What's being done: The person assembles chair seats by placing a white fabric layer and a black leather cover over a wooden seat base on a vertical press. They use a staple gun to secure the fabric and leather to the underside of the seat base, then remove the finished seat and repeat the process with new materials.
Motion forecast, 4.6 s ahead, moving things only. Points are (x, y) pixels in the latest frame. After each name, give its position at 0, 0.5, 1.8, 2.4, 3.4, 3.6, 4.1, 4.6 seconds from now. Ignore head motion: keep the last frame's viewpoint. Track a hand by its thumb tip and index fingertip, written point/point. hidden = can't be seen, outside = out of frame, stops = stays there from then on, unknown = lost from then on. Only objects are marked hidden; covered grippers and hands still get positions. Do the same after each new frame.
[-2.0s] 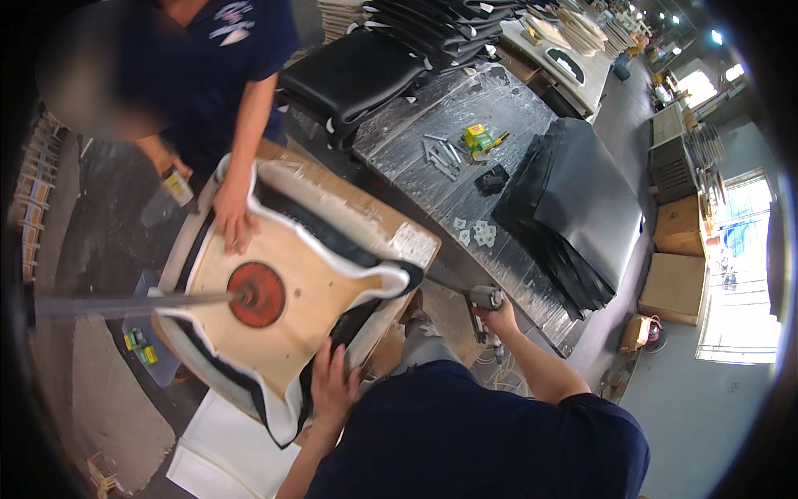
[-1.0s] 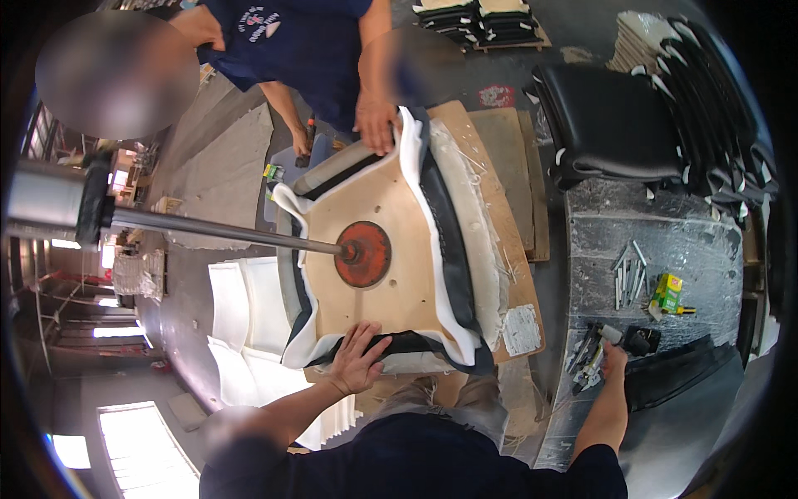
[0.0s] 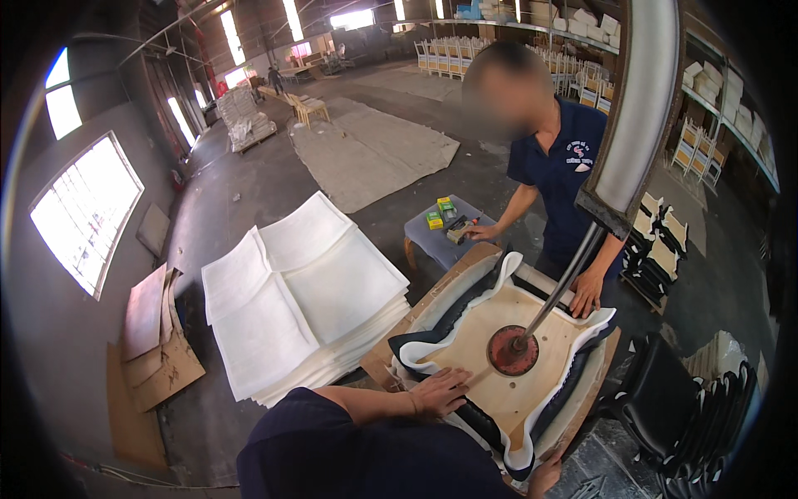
seat mold on wooden board: (443, 306) (439, 301) (507, 395) stops
black upholstered chair seat: (505, 356) (505, 353) (583, 411) stops
left hand: (463, 402)/(470, 387) (459, 403)/(466, 389) (454, 446)/(476, 446) (494, 465)/(524, 451) (489, 467)/(519, 454) (485, 468)/(513, 460) outside outside
right hand: (562, 447)/(554, 454) (556, 452)/(548, 459) outside outside outside outside outside outside

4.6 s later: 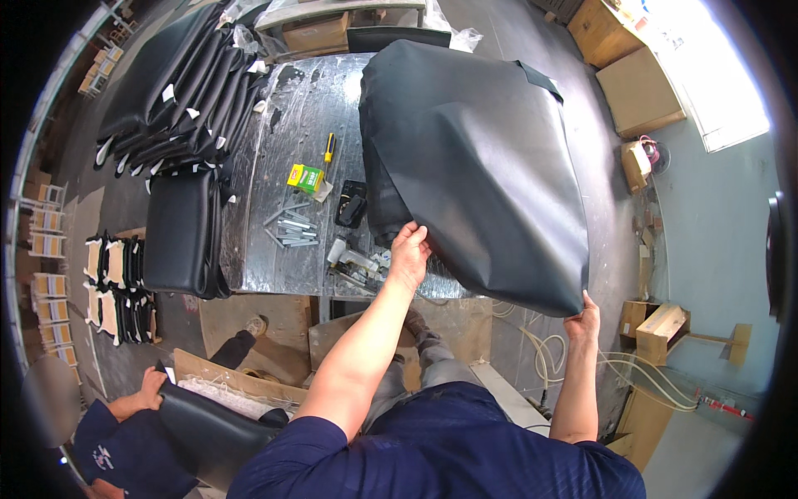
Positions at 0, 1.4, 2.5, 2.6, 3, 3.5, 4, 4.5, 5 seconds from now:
black leather cover sheet: (489, 193) (466, 205) (446, 173) (443, 190) (429, 236) (328, 294) (279, 450) (319, 484) outside
seat mold on wooden board: (237, 389) (237, 389) (237, 389) (237, 389) (264, 479) (265, 479) (274, 498) (259, 489) (259, 489)
left hand: (424, 224)/(426, 216) (316, 219)/(325, 223) (341, 238)/(339, 238) (351, 254)/(343, 249) (328, 407)/(302, 404) (346, 436)/(317, 436) (400, 428)/(339, 429) (341, 484)/(338, 472) outside
right hand: (583, 286)/(576, 284) (508, 294)/(503, 294) (540, 177)/(539, 178) (546, 186)/(543, 187) (459, 160)/(448, 166) (265, 212)/(264, 217) (192, 448)/(196, 447) (239, 457)/(241, 455) (231, 465)/(234, 465)

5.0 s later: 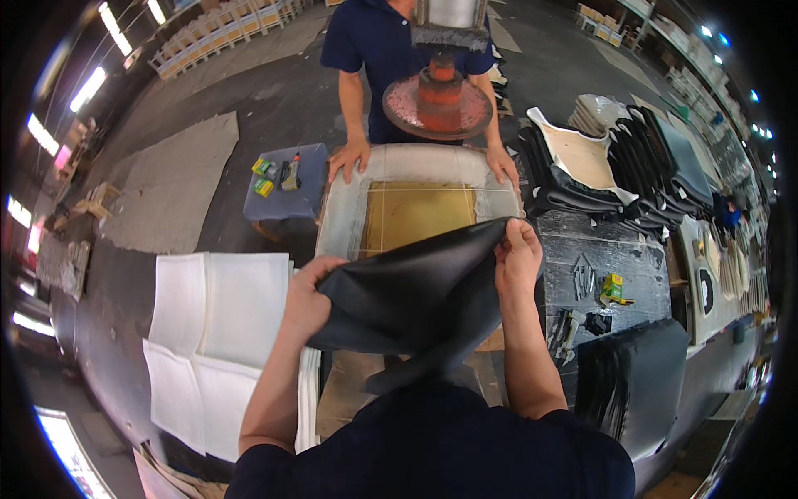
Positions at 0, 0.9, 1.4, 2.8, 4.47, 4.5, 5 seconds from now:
black leather cover sheet: (418, 299) (400, 243) (390, 244) (374, 252) (342, 270) stops
left hand: (338, 288)/(346, 268) (335, 270)/(334, 272) (319, 265)/(323, 265) (321, 299)/(320, 302) (262, 411)/(268, 406) (262, 412)/(269, 406) (255, 411)/(260, 400)
right hand: (507, 217)/(504, 221) (488, 258)/(492, 265) (483, 254)/(484, 261) (512, 256)/(521, 250) (443, 315)/(451, 298) (442, 315)/(450, 298) (441, 315)/(436, 299)

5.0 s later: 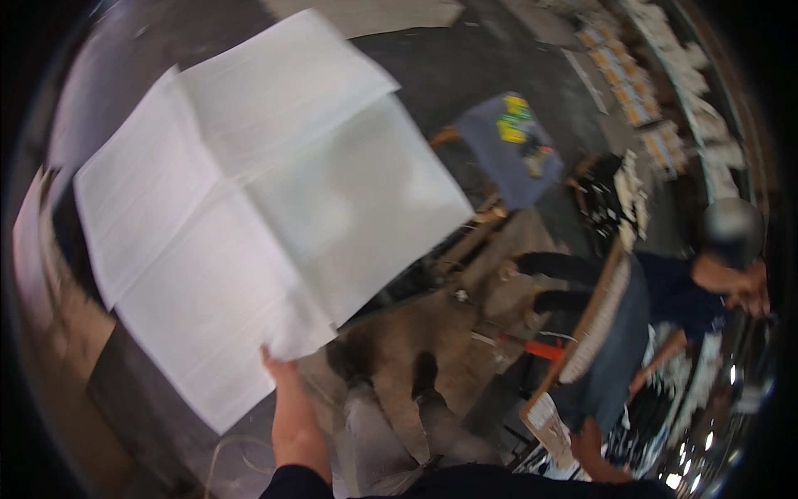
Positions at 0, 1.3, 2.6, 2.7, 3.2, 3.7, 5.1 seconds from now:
wooden seat base with white fabric layer: (224, 306) (115, 414) outside hidden outside hidden (692, 417)
right hand: (568, 435)/(580, 426) (557, 435)/(564, 428) (476, 477)/(480, 455) (529, 464)/(525, 433) (575, 386)/(567, 371) (705, 436)/(700, 403) (648, 416)/(646, 401)

